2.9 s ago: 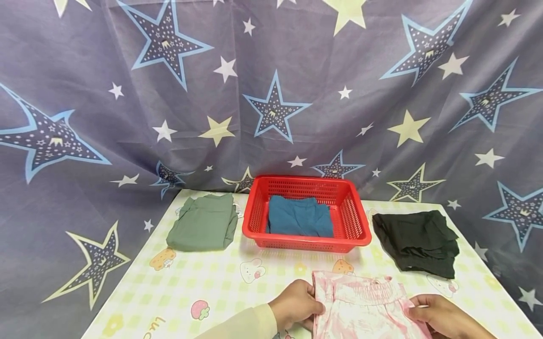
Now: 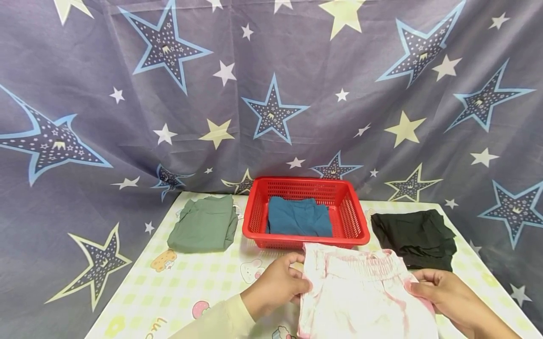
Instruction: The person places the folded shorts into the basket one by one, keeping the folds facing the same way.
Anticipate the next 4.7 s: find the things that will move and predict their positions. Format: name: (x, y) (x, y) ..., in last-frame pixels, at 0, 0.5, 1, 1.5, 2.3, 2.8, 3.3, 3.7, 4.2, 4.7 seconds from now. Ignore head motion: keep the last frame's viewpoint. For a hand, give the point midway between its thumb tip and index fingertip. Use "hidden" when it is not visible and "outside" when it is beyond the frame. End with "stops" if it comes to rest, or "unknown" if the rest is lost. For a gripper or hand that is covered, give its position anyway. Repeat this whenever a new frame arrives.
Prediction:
pink tie-dye shorts: (361, 295) (352, 286) (339, 281) (331, 278) (314, 267) (310, 259) (308, 251) (308, 246) (305, 241) (305, 236)
left hand: (302, 273) (295, 265) (283, 260) (276, 255) (260, 246) (257, 239) (258, 233) (259, 229) (258, 226) (259, 221)
right hand: (396, 285) (389, 276) (377, 272) (367, 266) (349, 254) (342, 246) (340, 239) (340, 236) (337, 231) (335, 228)

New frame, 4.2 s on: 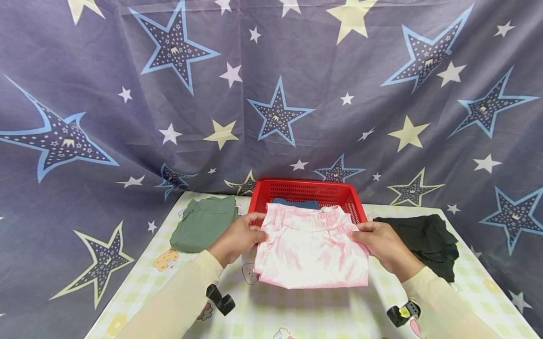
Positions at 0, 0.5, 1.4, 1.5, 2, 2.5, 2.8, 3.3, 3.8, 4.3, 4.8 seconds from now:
pink tie-dye shorts: (309, 243) (308, 237) (309, 231) (309, 230) (308, 225) (306, 222) (306, 219) (307, 216) (307, 213) (306, 211) (305, 208)
left hand: (262, 227) (263, 222) (264, 217) (264, 216) (264, 212) (264, 209) (264, 207) (266, 205) (266, 202) (265, 200) (266, 198)
right hand: (341, 233) (338, 230) (338, 222) (337, 221) (335, 217) (335, 213) (335, 210) (334, 208) (335, 206) stops

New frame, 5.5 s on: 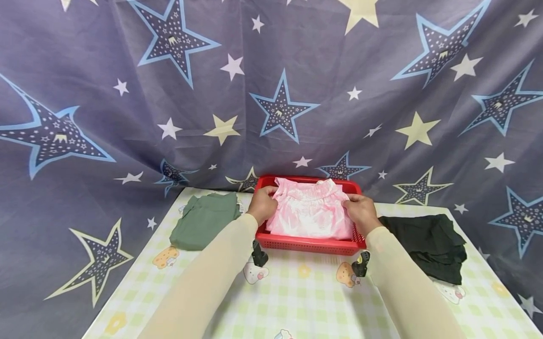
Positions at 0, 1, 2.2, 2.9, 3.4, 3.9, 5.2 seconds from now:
pink tie-dye shorts: (310, 208) (310, 217) (303, 223) stops
sage green shorts: (206, 220) (206, 220) (206, 220) (206, 220) (206, 220) (207, 225) (210, 233)
left hand: (271, 195) (271, 201) (263, 192) (211, 183) (190, 199) (181, 211) (191, 229)
right hand: (337, 199) (334, 207) (331, 193) (283, 193) (237, 230) (226, 248) (231, 247)

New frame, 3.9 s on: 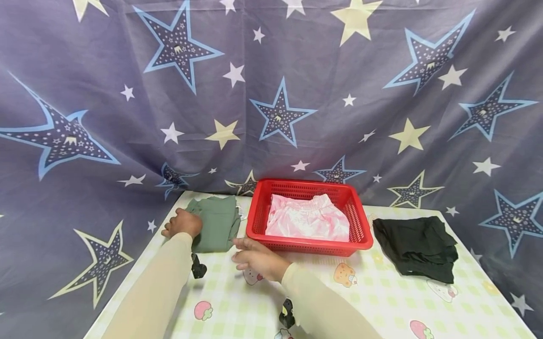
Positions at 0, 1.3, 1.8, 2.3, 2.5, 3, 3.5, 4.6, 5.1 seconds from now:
sage green shorts: (210, 224) (212, 233) (212, 237) (212, 241) (211, 244) (212, 247) (211, 251) (210, 251) (210, 262)
left hand: (182, 214) (191, 232) unknown
right hand: (227, 249) (231, 249) (225, 250) (228, 251) (224, 251) (226, 247) (230, 255) (231, 251) (231, 261)

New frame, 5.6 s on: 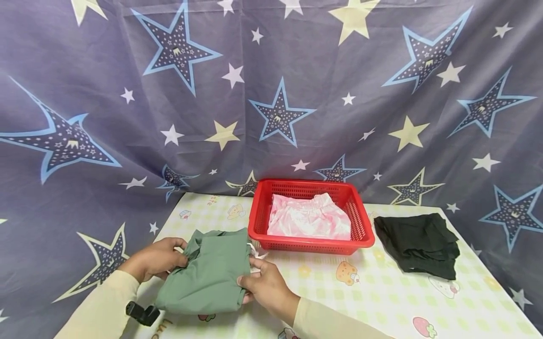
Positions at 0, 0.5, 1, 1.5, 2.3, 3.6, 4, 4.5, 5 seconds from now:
sage green shorts: (211, 270) (223, 276) (247, 278) (272, 280) (303, 282) (313, 259) (312, 242) (308, 229) (307, 217)
left hand: (184, 259) (196, 262) (217, 264) (239, 266) (269, 264) (276, 243) (276, 230) (275, 217) (277, 206)
right hand: (232, 269) (247, 274) (271, 275) (296, 278) (330, 281) (338, 259) (336, 243) (332, 229) (330, 217)

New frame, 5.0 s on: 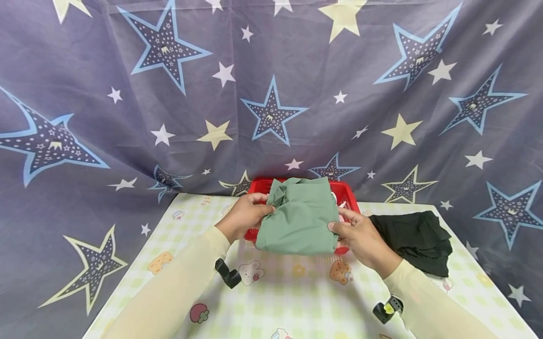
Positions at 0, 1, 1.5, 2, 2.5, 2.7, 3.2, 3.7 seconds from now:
sage green shorts: (300, 217) (297, 204) (296, 203) (297, 204) (297, 208) stops
left hand: (269, 205) (269, 193) (269, 192) (271, 195) (269, 200) (268, 202) (267, 200) (263, 190)
right hand: (322, 216) (316, 203) (313, 202) (313, 204) (313, 209) (313, 212) (314, 213) (345, 200)

